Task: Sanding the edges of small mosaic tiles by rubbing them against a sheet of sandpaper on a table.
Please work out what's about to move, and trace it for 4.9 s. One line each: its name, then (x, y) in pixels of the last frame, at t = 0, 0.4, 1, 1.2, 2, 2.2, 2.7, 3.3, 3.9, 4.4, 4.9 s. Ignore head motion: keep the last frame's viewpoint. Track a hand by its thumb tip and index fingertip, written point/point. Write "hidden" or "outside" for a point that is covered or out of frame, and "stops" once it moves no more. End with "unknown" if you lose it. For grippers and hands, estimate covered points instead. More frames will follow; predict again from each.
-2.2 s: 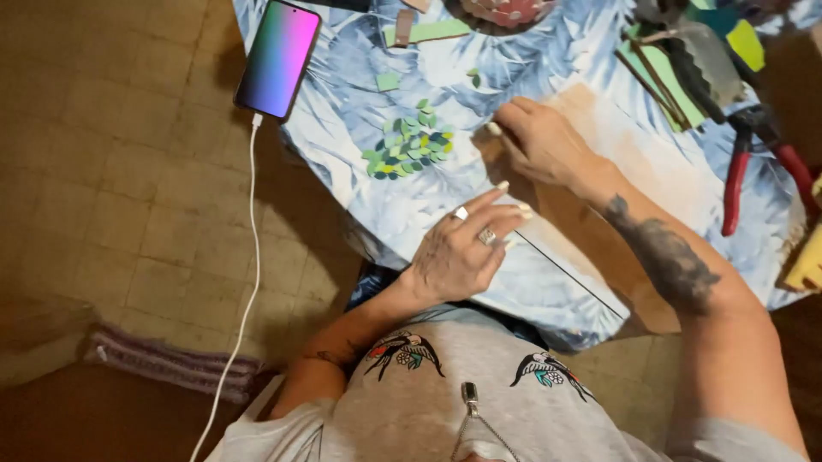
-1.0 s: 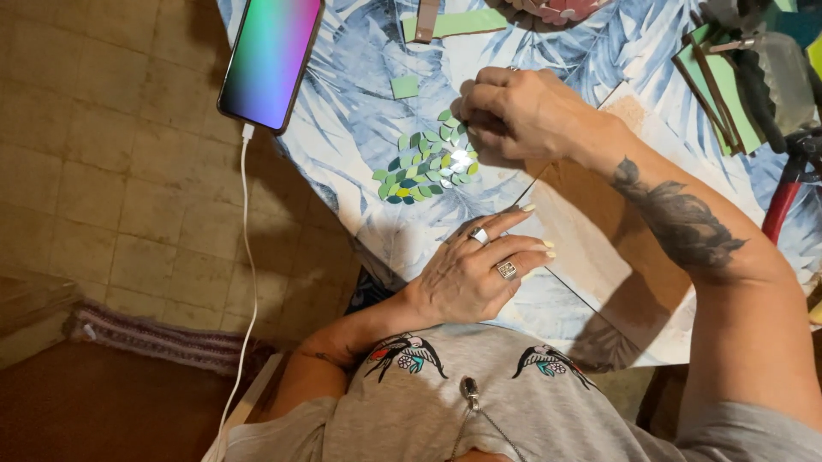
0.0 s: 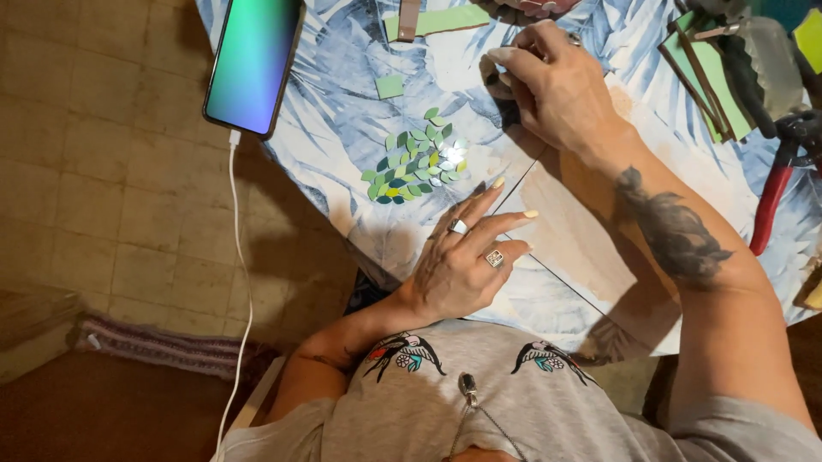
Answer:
light green leaf-shaped tile: hidden (491, 73) (504, 110) (572, 194) (657, 286) (666, 293) (645, 291) hidden hidden hidden hidden
left hand: (517, 247)/(518, 247) (510, 250)/(524, 250) (505, 245)/(522, 229) (547, 236)/(551, 205) (650, 292)/(663, 277) (652, 293)/(666, 278) (640, 294)/(655, 282) (575, 337)/(580, 294) (573, 340)/(581, 295) (570, 344)/(578, 296) (599, 299)/(632, 268)
right hand: (514, 72)/(496, 52) (511, 69)/(510, 56) (513, 102)/(518, 97) (575, 197)/(571, 171) (653, 266)/(659, 253) (663, 278)/(643, 296) (638, 279)/(624, 291) (620, 293)/(631, 298) (640, 303)/(645, 305) (573, 213)/(581, 212) (642, 274)/(636, 278)

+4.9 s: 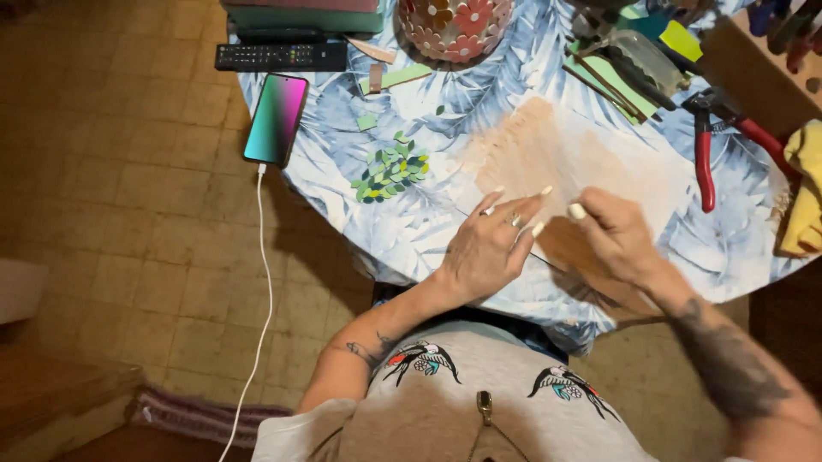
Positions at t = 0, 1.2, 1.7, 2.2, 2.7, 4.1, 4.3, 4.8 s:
left hand: (531, 233)/(546, 199) (524, 257)/(528, 233) (518, 263)/(525, 235) (518, 263)/(525, 234) (540, 246)/(544, 225) (525, 280)/(529, 241) (523, 280)/(527, 242) (549, 251)/(562, 220)
right hand: (575, 217)/(576, 226) (580, 240)/(581, 234) (550, 232)/(563, 235) (491, 159)/(508, 160) (607, 242)/(617, 245) (510, 152)/(515, 162) (513, 197)/(526, 195) (575, 240)/(574, 246)

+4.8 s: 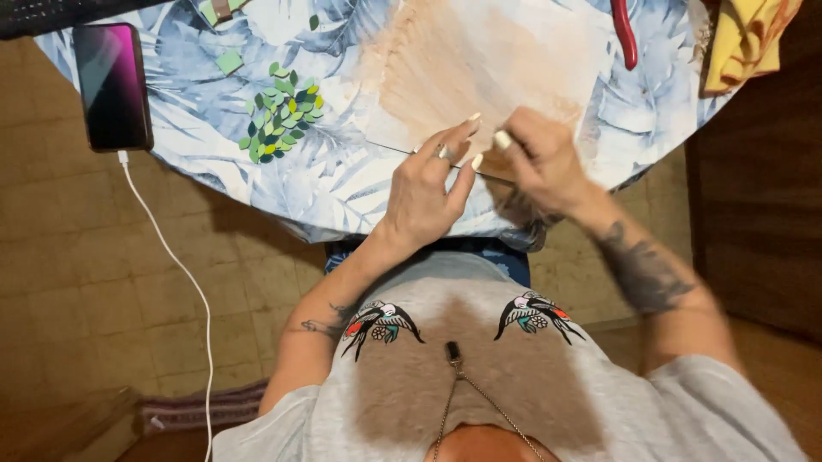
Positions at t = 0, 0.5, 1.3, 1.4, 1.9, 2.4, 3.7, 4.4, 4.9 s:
left hand: (473, 163)/(477, 124) (472, 151)/(482, 138) (467, 194)/(458, 161) (465, 196)/(460, 162) (460, 199)/(457, 160) (456, 198)/(454, 160) (487, 194)/(481, 142) (461, 205)/(455, 159) (464, 208)/(451, 157)
right hand: (500, 142)/(502, 148) (493, 135)/(494, 157) (528, 150)/(534, 152) (492, 142)/(501, 140) (507, 140)/(505, 139) (411, 56)/(416, 56) (505, 145)/(508, 153) (435, 93)/(440, 90) (420, 67)/(427, 64)

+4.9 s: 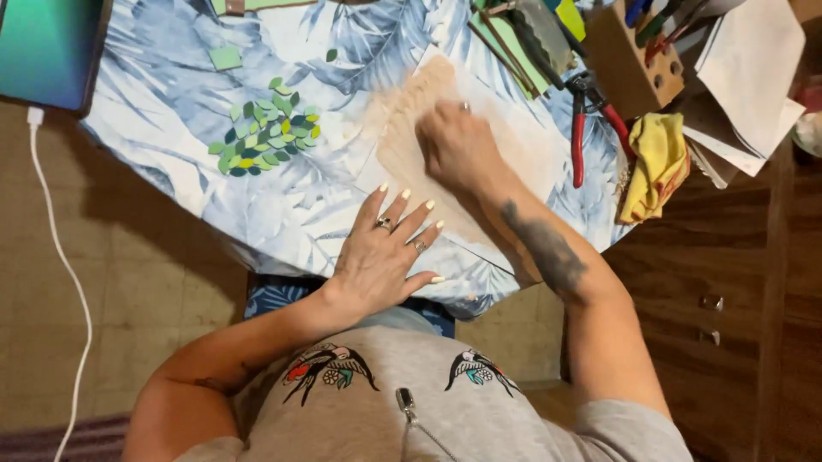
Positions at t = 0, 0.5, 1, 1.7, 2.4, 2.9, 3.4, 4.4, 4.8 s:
left hand: (440, 278)/(438, 227) (449, 261)/(448, 220) (473, 227)/(487, 205) (451, 253)/(455, 219) (447, 260)/(450, 221) (448, 264)/(448, 221) (475, 238)/(490, 204) (439, 259)/(440, 224) (438, 261)/(441, 226)
right hand: (423, 136)/(430, 136) (510, 209)/(516, 206) (478, 211)/(478, 229) (498, 222)/(505, 222) (502, 239)/(507, 237) (482, 219)/(478, 214) (491, 220)/(492, 234) (443, 188)/(448, 186) (475, 242)/(479, 238)

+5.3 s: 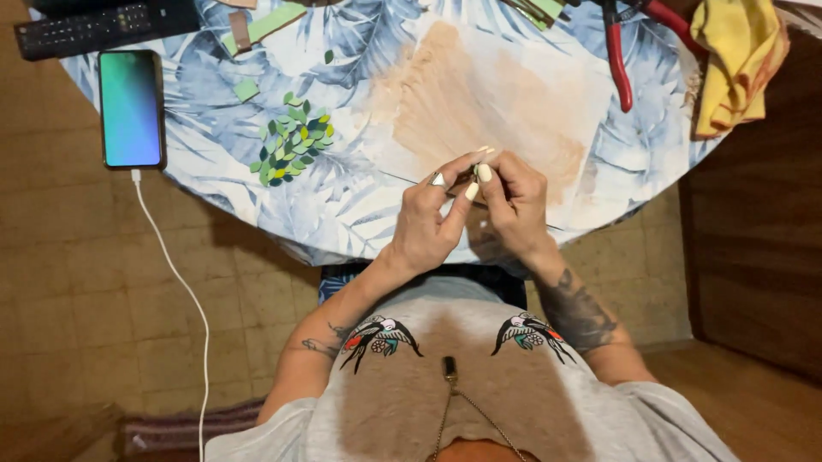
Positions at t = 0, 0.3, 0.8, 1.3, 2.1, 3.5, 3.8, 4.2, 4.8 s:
left hand: (475, 189)/(485, 152) (468, 181)/(483, 149) (469, 197)/(478, 165) (458, 218)/(460, 183) (470, 182)/(483, 151) (472, 186)/(486, 159) (454, 195)/(460, 164) (376, 198)/(384, 176) (375, 205)/(379, 182)
right hand: (483, 168)/(472, 174) (484, 163)/(475, 181) (495, 171)/(495, 181) (421, 88)/(429, 91) (478, 169)/(473, 181) (488, 178)/(479, 196) (474, 167)/(473, 177) (373, 111)/(374, 106) (263, 98)/(268, 97)

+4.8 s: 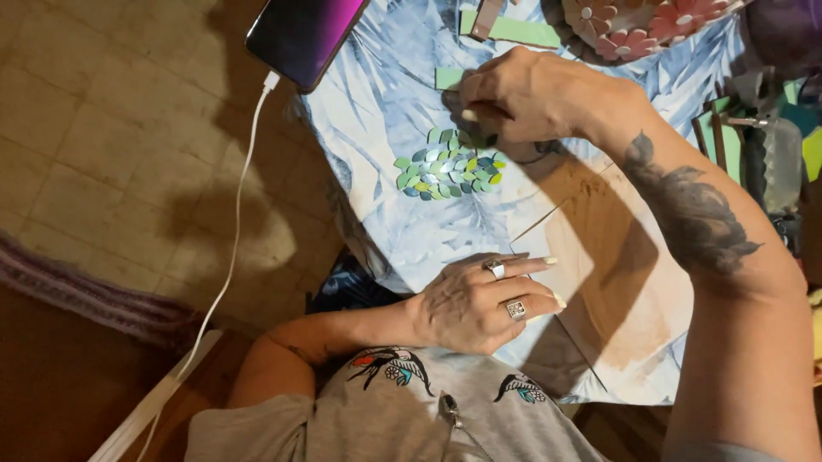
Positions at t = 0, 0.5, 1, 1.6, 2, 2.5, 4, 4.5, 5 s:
dark green leaf-shaped tile: (546, 103) (546, 103) (546, 103) (577, 213) (595, 277) (616, 309) hidden hidden hidden
left hand: (523, 310)/(555, 303) (529, 303)/(557, 299) (529, 301)/(558, 296) (545, 285)/(570, 260) (620, 317)/(647, 302) (644, 340)/(674, 332) (562, 383)/(589, 339) (561, 387)/(585, 339) (555, 387)/(581, 337)
right hand: (478, 114)/(481, 114) (478, 98)/(478, 94) (584, 102)/(581, 91) (584, 177)/(595, 183) (614, 296)/(619, 291) (643, 329)/(627, 336) (616, 289)/(608, 302) (611, 362)/(615, 365) (612, 315)/(611, 324)

